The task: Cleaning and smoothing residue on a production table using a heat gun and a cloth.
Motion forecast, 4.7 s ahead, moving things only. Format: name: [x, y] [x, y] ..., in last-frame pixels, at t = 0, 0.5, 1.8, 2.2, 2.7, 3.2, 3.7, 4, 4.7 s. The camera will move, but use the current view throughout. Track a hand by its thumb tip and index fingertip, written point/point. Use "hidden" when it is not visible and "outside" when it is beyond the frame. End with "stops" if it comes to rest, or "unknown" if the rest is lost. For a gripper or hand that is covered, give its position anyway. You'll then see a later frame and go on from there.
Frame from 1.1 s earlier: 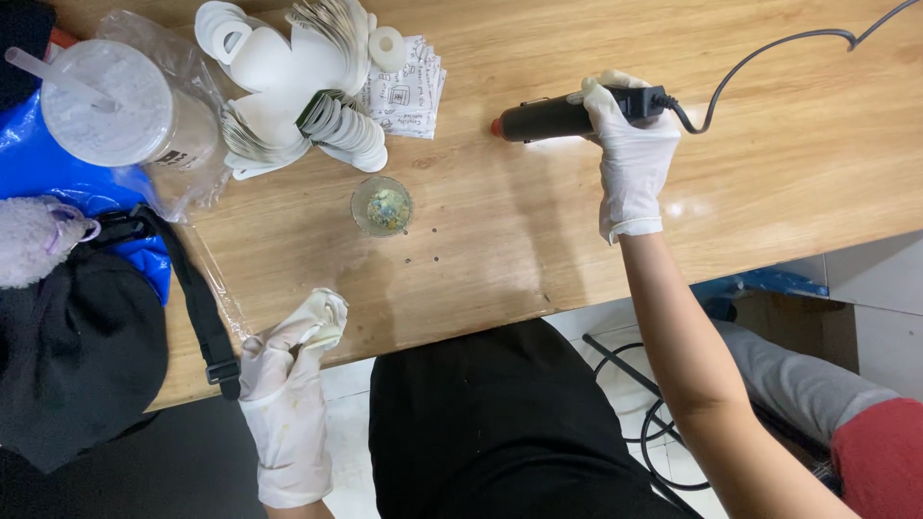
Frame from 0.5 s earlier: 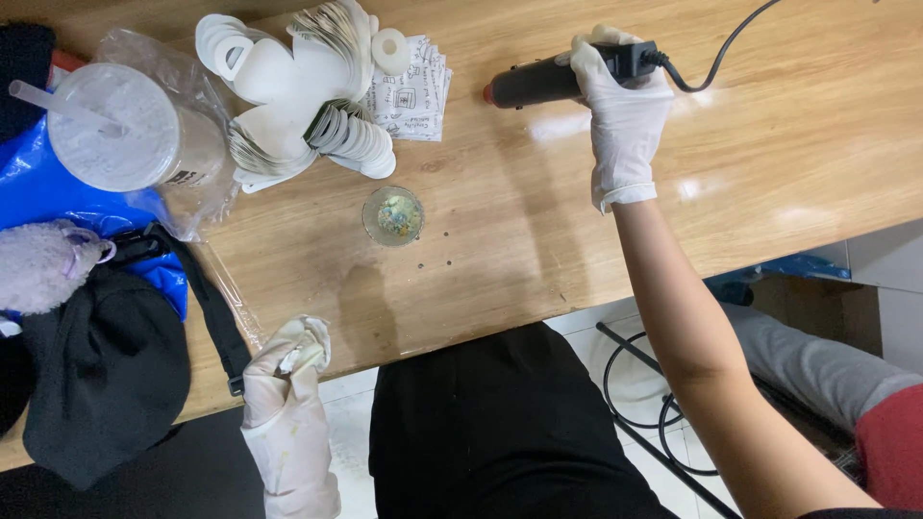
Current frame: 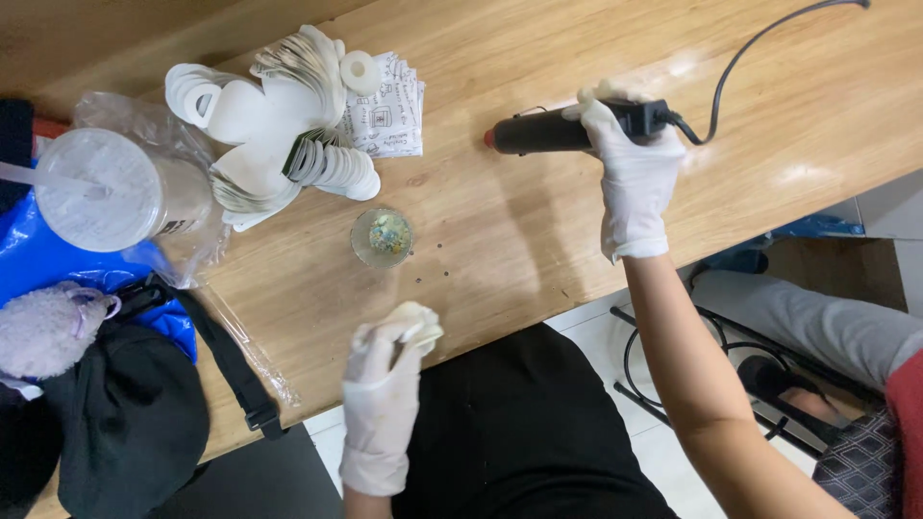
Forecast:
black heat gun with red tip: [573, 128] [740, 185] [835, 175] [755, 171] [638, 151] [585, 179] [566, 179] [554, 183] [535, 198]
crumpled white cloth: [420, 330] [471, 161] [570, 70] [508, 278] [369, 364] [339, 364] [328, 367] stops
left hand: [423, 339]/[425, 326] [481, 161]/[477, 161] [582, 64]/[575, 69] [508, 285]/[506, 262] [362, 369]/[361, 372] [326, 359]/[333, 364] [315, 364]/[311, 356] [315, 372]/[315, 370] [316, 377]/[315, 380]
right hand: [588, 101]/[604, 89] [789, 175]/[792, 161] [915, 173]/[907, 156] [806, 159]/[810, 139] [655, 121]/[673, 107] [591, 151]/[610, 136] [572, 154]/[595, 135] [562, 158]/[577, 142] [549, 172]/[560, 154]

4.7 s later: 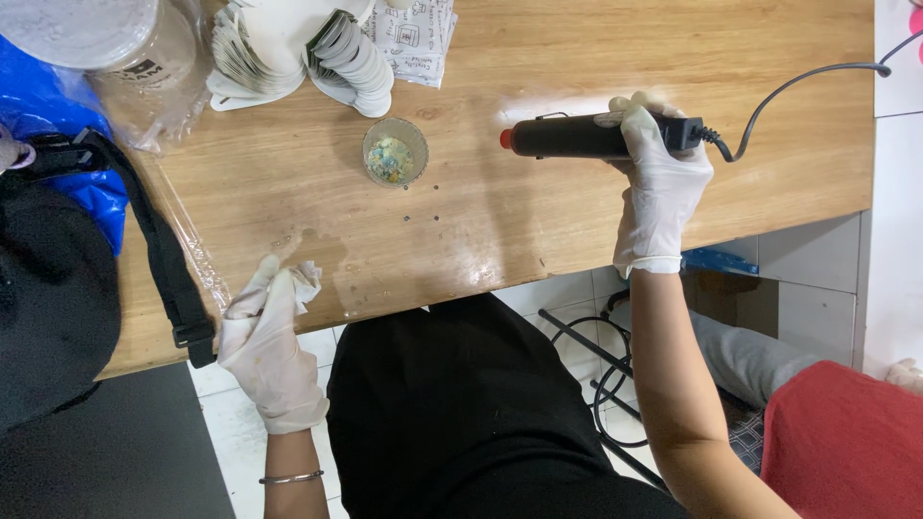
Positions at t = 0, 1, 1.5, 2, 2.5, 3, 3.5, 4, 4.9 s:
black heat gun with red tip: [598, 137] [618, 141] [642, 141] [663, 138] [685, 137] [711, 134] [708, 135] [677, 130] [633, 130]
crumpled white cloth: [301, 284] [311, 279] [316, 279] [318, 280] stops
left hand: [282, 284]/[282, 287] [294, 279]/[291, 279] [298, 281]/[300, 288] [304, 281]/[301, 283] [309, 280]/[302, 281] [309, 277]/[310, 274] [311, 279]/[319, 285] [305, 279]/[304, 283] [306, 286]/[301, 288]
right hand: [629, 111]/[640, 98] [650, 120]/[664, 104] [671, 118]/[686, 105] [692, 111]/[706, 108] [725, 111]/[740, 107] [754, 110]/[769, 108] [750, 108]/[763, 107] [711, 103]/[724, 100] [659, 101]/[671, 95]

